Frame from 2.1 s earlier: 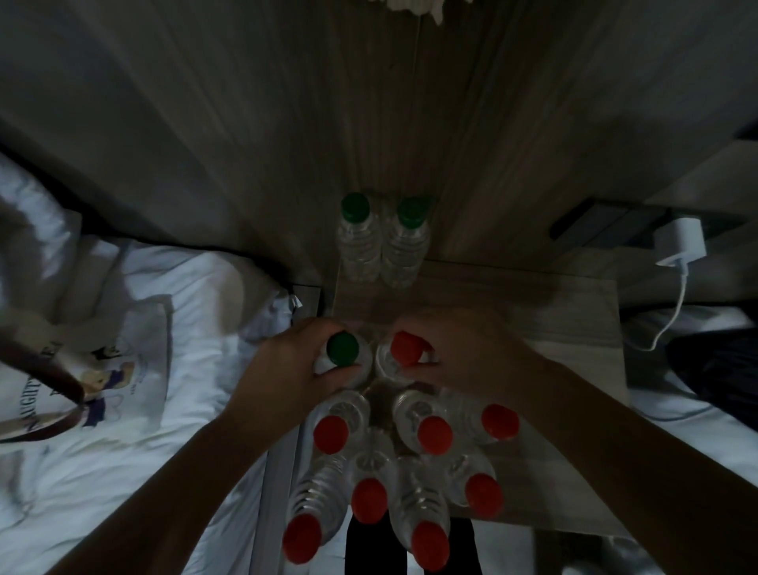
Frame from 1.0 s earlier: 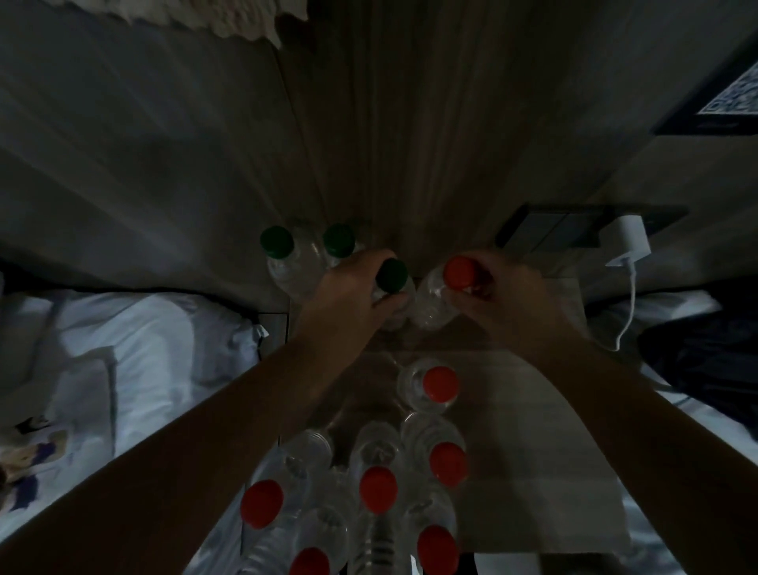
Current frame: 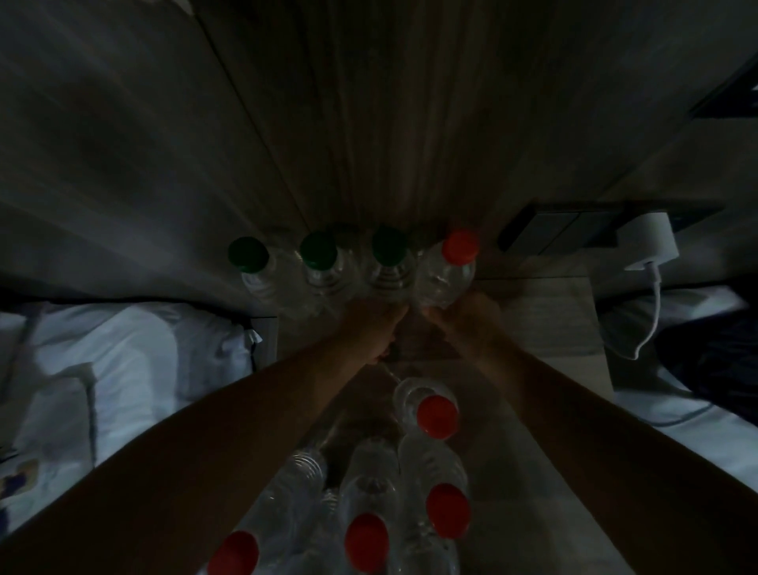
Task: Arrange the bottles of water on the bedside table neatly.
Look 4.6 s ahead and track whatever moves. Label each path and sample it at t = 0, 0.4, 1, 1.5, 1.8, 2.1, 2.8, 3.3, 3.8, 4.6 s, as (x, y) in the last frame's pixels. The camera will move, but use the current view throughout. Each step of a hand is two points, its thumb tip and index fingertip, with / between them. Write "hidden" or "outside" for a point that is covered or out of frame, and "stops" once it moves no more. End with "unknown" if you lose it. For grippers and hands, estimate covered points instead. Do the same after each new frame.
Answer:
red-capped water bottle: (426, 408) (426, 408) (426, 408) (433, 421) (429, 417) (421, 412) (355, 355) (335, 353) (332, 345) (325, 330)
red-capped water bottle: (272, 512) (272, 512) (272, 512) (290, 519) (278, 502) (277, 480) (267, 346) (278, 347) (283, 336) (271, 331)
left hand: (406, 300)/(402, 320) (373, 309)/(345, 326) (361, 316)/(341, 326) (272, 569)/(264, 531) outside/(230, 547) (238, 543)/(232, 510) (233, 356)/(230, 340) (255, 354)/(244, 329) (266, 336)/(265, 333) (266, 334)/(258, 338)
right hand: (425, 304)/(433, 308) (388, 327)/(423, 304) (388, 322)/(410, 313) (429, 464)/(437, 398) (412, 466)/(430, 404) (411, 436)/(428, 400) (355, 346)/(370, 345) (322, 357)/(340, 320) (310, 344)/(321, 336) (301, 335)/(315, 303)

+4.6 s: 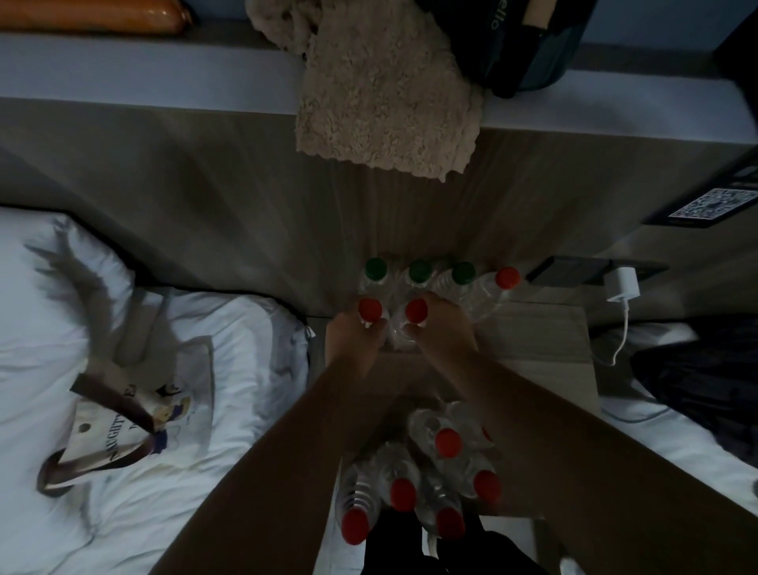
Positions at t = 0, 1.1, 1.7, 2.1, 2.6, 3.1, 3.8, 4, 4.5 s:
red-capped water bottle: (435, 434) (442, 435) (444, 429) (439, 415) (450, 368) (458, 374) (433, 359) (435, 355) (449, 331)
red-capped water bottle: (469, 423) (488, 425) (482, 424) (499, 417) (503, 386) (515, 390) (496, 377) (496, 372) (490, 330)
left hand: (385, 319)/(375, 321) (456, 450)/(445, 444) (447, 431)/(445, 435) (445, 411)/(438, 402) (455, 360)/(441, 348) (474, 376)/(455, 355) (445, 388)/(429, 376) (445, 381)/(429, 377) (460, 361)/(448, 356)
right hand: (404, 322)/(411, 303) (501, 450)/(498, 423) (491, 437)/(487, 430) (503, 418)/(510, 403) (512, 381)/(519, 375) (498, 388)/(508, 382) (471, 408)/(487, 376) (467, 399)/(479, 378) (460, 358)/(468, 355)

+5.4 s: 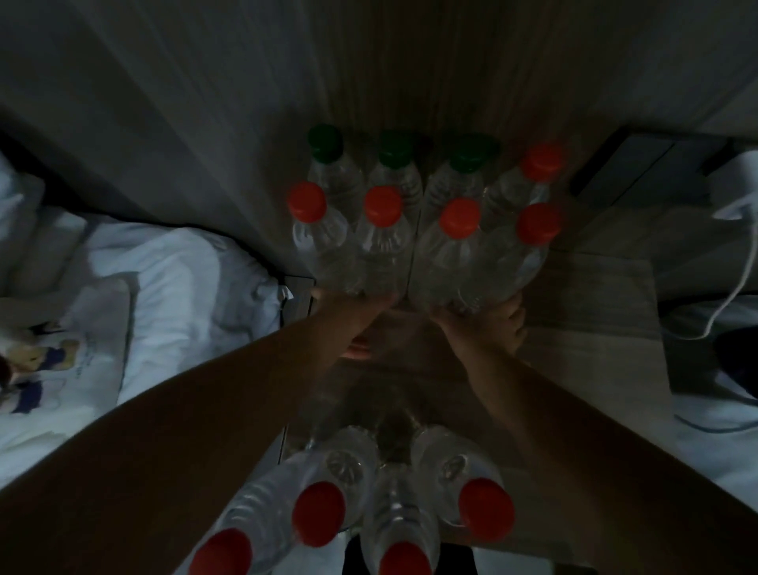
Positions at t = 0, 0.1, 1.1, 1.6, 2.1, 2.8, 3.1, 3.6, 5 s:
red-capped water bottle: (249, 522) (249, 522) (249, 522) (255, 535) (263, 551) (215, 460) (278, 374) (305, 343) (325, 292)
red-capped water bottle: (462, 480) (462, 480) (462, 480) (460, 484) (458, 488) (425, 455) (392, 380) (380, 336) (386, 301)
left hand: (400, 291)/(359, 299) (404, 290)/(363, 292) (253, 451)/(278, 432) unknown
right hand: (427, 304)/(519, 291) (428, 304)/(519, 292) (472, 477)/(464, 440) unknown

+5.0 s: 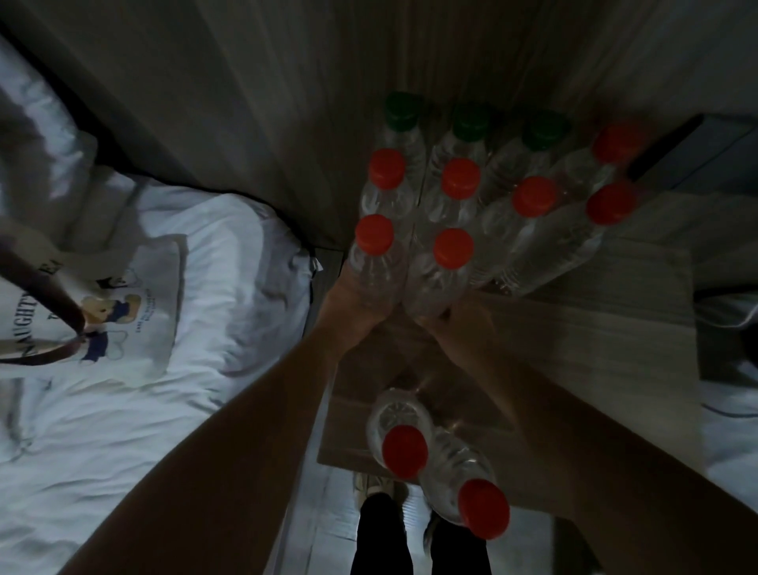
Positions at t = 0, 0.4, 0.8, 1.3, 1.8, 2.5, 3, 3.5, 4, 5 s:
red-capped water bottle: (400, 433) (400, 433) (406, 447) (406, 448) (437, 449) (510, 403) (519, 370) (530, 286) (526, 286) (536, 285)
red-capped water bottle: (463, 484) (463, 484) (455, 487) (446, 461) (491, 452) (563, 410) (571, 387) (552, 301) (552, 298) (570, 292)
left hand: (403, 295)/(385, 274) (375, 335)/(374, 320) (422, 483)/(420, 436) (409, 494)/(403, 477) (448, 477)/(426, 479) (529, 414)/(505, 378) (528, 363)/(516, 345) (539, 275)/(523, 246) (531, 284)/(523, 232) (426, 307)/(424, 207)
right hand: (419, 312)/(426, 320) (434, 354)/(461, 321) (475, 538)/(459, 533) (466, 513)/(462, 525) (532, 500)/(539, 484) (630, 433)/(623, 394) (620, 395)/(623, 387) (598, 283)/(598, 296) (582, 286)/(584, 279) (595, 323)/(614, 209)

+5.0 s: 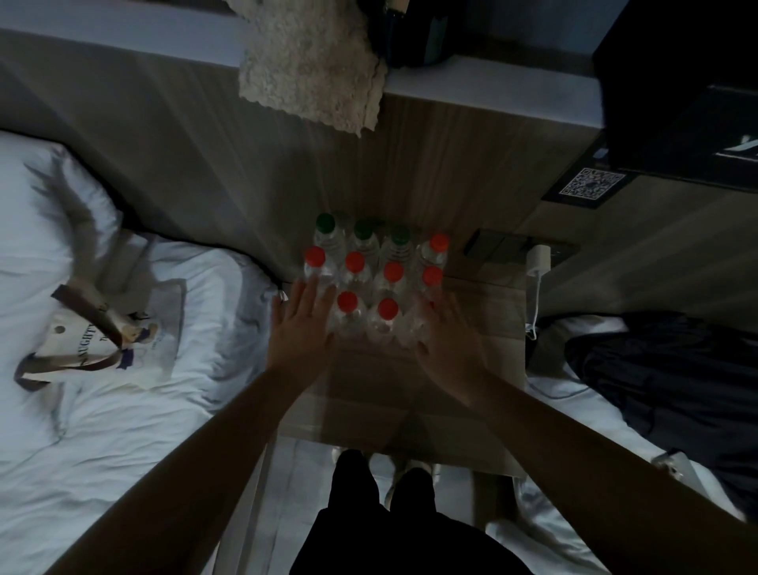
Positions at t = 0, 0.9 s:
left hand: (333, 331)/(330, 281) (335, 343)/(344, 289)
right hand: (414, 338)/(418, 284) (374, 350)/(379, 312)

